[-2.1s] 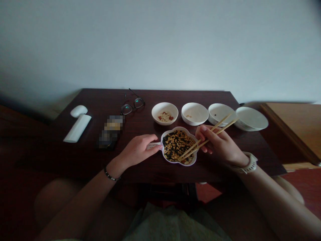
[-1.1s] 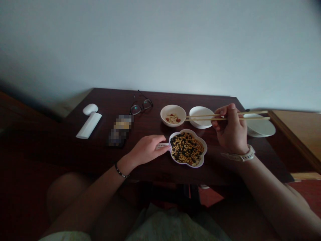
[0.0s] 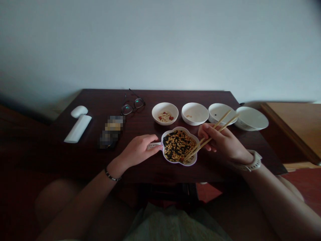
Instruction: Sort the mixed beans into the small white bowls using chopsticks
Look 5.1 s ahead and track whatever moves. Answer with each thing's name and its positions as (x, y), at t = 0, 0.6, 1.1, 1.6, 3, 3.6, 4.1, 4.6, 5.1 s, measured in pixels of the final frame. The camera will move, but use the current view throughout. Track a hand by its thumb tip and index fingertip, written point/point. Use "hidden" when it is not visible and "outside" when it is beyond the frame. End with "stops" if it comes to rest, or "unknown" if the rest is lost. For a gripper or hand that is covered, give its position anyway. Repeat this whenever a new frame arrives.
pair of wooden chopsticks: (210, 137) (209, 137) (207, 137) (208, 136) (210, 138) (211, 136) (217, 126) (211, 113) (212, 128)
right hand: (202, 124)/(205, 140) (203, 125)/(204, 140) (202, 124)/(202, 140) (204, 123)/(205, 138) (202, 127)/(205, 141) (206, 123)/(207, 138) (217, 110)/(217, 126) (208, 100)/(202, 114) (208, 118)/(204, 129)

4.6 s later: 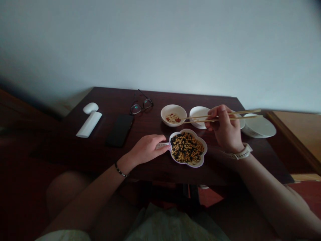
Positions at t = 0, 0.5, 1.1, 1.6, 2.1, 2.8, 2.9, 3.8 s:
pair of wooden chopsticks: (222, 117) (222, 131) (221, 131) (222, 131) (222, 131) (240, 122) (242, 121) (252, 119)
left hand: (170, 147)/(166, 146) (170, 146)/(166, 146) (169, 146)/(166, 146) (169, 146)/(166, 146) (169, 146)/(166, 146) (186, 143)/(177, 145) (188, 141)/(179, 143) (189, 137)/(182, 141)
right hand: (220, 105)/(213, 117) (219, 122)/(213, 132) (217, 121)/(212, 132) (219, 121)/(213, 132) (219, 120)/(213, 132) (246, 108)/(245, 119) (248, 107)/(247, 118) (252, 105)/(246, 119)

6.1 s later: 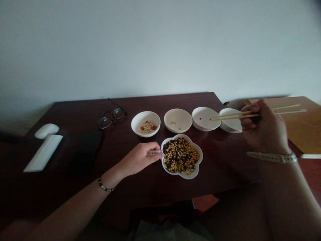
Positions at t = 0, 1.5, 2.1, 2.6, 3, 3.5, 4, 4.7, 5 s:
pair of wooden chopsticks: (256, 114) (215, 130) (211, 132) (212, 131) (209, 132) (212, 131) (228, 122) (246, 120) (207, 134)
right hand: (256, 97)/(260, 109) (206, 120)/(204, 134) (205, 120)/(202, 134) (207, 119)/(205, 134) (203, 121)/(201, 135) (210, 115)/(210, 130) (230, 105)/(234, 119) (248, 104)/(243, 119) (200, 123)/(199, 137)

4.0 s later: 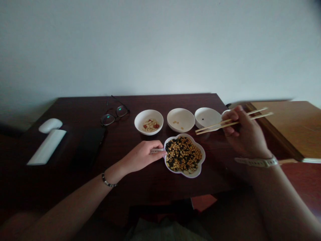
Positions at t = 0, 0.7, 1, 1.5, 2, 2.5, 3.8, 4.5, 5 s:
pair of wooden chopsticks: (233, 122) (251, 121) (211, 133) (216, 131) (212, 132) (216, 132) (205, 134) (205, 135) (208, 134)
right hand: (235, 106)/(238, 119) (253, 105)/(247, 120) (205, 122)/(202, 136) (212, 118)/(209, 133) (207, 119)/(205, 134) (216, 116)/(217, 132) (202, 122)/(199, 136) (200, 123)/(197, 136) (209, 118)/(210, 132)

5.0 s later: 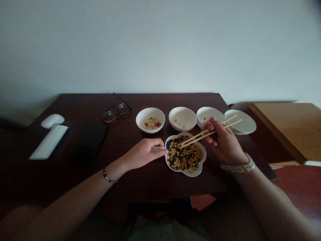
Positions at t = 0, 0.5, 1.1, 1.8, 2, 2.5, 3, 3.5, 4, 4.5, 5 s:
pair of wooden chopsticks: (210, 133) (212, 132) (257, 118) (293, 119) (263, 117) (253, 113) (256, 112) (254, 113) (254, 112) (253, 112) (301, 110)
right hand: (212, 117)/(212, 131) (214, 115)/(214, 129) (260, 100)/(262, 114) (292, 107)/(278, 116) (257, 104)/(247, 118) (249, 101)/(239, 115) (250, 99)/(241, 113) (246, 102)/(241, 114) (247, 102)/(240, 114) (245, 102)/(239, 114) (307, 97)/(288, 109)

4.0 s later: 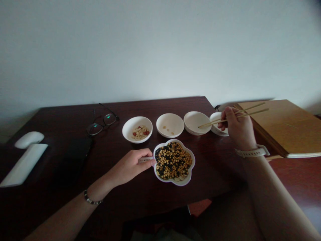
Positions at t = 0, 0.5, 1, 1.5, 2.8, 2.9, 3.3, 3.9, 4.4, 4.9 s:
pair of wooden chopsticks: (233, 117) (232, 117) (271, 115) (221, 129) (204, 135) (208, 130) (206, 133) (193, 141) (193, 141) (196, 140)
right hand: (226, 108)/(222, 120) (224, 108)/(221, 120) (275, 102)/(261, 113) (219, 115)/(216, 128) (204, 120)/(204, 134) (209, 116)/(206, 130) (204, 119)/(201, 131) (189, 129)/(188, 143) (188, 129)/(188, 143) (194, 126)/(195, 140)

